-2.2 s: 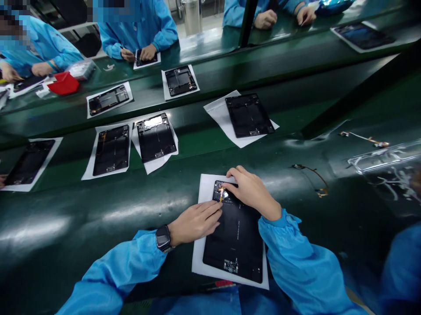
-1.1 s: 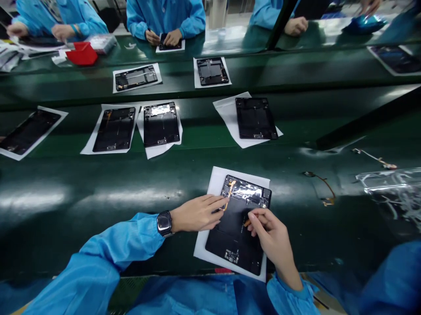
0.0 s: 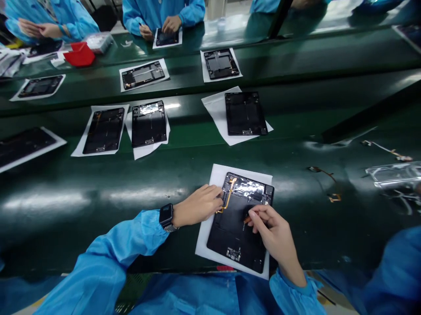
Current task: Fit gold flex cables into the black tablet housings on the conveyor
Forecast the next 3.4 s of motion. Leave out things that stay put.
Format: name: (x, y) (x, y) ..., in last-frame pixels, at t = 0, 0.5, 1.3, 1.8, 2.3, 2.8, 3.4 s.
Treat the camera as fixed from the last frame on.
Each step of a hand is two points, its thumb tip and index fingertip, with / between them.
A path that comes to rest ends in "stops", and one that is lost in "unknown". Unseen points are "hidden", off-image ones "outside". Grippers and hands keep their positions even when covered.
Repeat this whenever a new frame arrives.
small thin pressing tool: (248, 219) (249, 219) (249, 219) (248, 211) (226, 208) (222, 207) (219, 208)
left hand: (222, 206)/(219, 206) (223, 205)/(223, 203) (222, 206)/(220, 207) (219, 212)/(227, 209) (210, 213)/(214, 211) (215, 229)/(222, 216) (215, 229)/(221, 216)
right hand: (251, 213)/(251, 214) (252, 213)/(252, 213) (253, 212)/(252, 213) (255, 217)/(253, 214) (233, 213)/(229, 214) (227, 212)/(223, 209) (226, 213)/(218, 210)

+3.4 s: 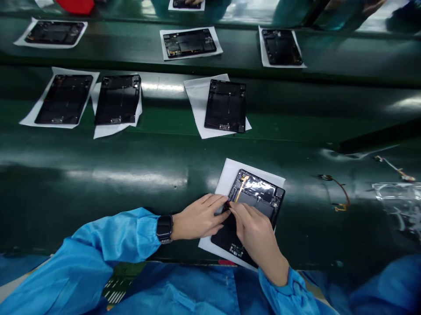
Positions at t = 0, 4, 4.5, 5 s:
black tablet housing on white sheet: (248, 217) (200, 89) stops
black tablet housing on white sheet: (226, 106) (150, 36) outside (264, 213)
gold flex cable: (239, 191) (184, 77) stops
small thin pressing tool: (230, 205) (373, 233) hidden hidden
left hand: (222, 225)/(230, 212) (127, 65)/(135, 86) (332, 150)/(321, 144) (225, 212)/(220, 210)
right hand: (237, 211)/(228, 206) (374, 239)/(379, 231) unknown

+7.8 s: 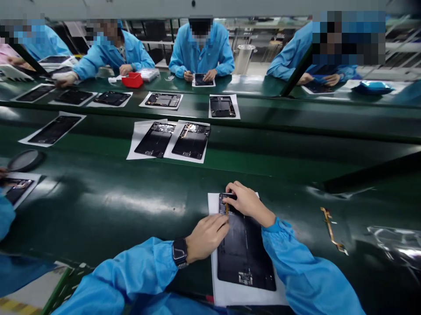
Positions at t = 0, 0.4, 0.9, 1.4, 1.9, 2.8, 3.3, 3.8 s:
small thin pressing tool: hidden hidden hidden hidden hidden (245, 219) (238, 230) (223, 229)
left hand: (225, 230)/(228, 227) (225, 233)/(228, 229) (225, 233)/(228, 229) (227, 235)/(229, 230) (228, 230)/(230, 216) (219, 241)/(229, 226) (218, 242)/(228, 228) (217, 247)/(227, 214)
right hand: (225, 199)/(227, 194) (225, 199)/(229, 193) (225, 199)/(228, 193) (225, 199)/(229, 193) (225, 199)/(228, 192) (246, 212)/(241, 216) (242, 234)/(239, 229) (226, 233)/(225, 236)

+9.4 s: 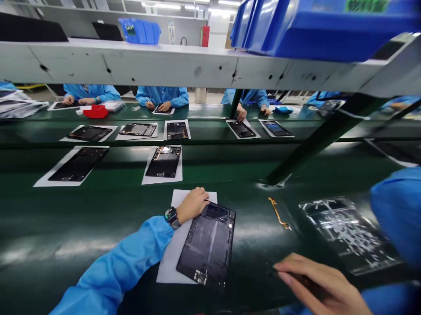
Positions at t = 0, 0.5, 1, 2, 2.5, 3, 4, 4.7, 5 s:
black tablet housing on white sheet: (207, 245) (199, 238) stops
left hand: (207, 202)/(207, 203) (192, 195)/(192, 197) (184, 201)/(183, 198) (178, 228)/(182, 226) (177, 231)/(184, 223) (179, 230)/(184, 229) (181, 234)/(186, 231) (182, 237)/(187, 228) (180, 240)/(186, 233)

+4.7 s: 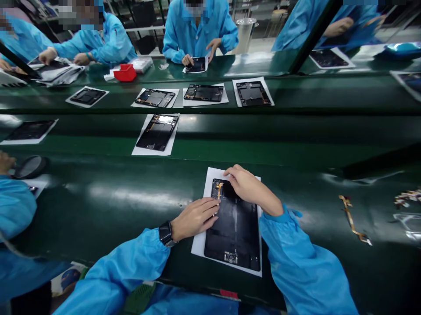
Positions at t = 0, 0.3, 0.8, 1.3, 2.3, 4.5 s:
small thin pressing tool: hidden (233, 202) (215, 212) (211, 213) hidden hidden
left hand: (217, 219)/(221, 211) (214, 221)/(220, 215) (210, 218)/(217, 204) stops
right hand: (229, 177)/(224, 178) (233, 197)/(231, 199) (220, 215)/(217, 216) (216, 216)/(214, 215) (214, 215)/(213, 216) outside

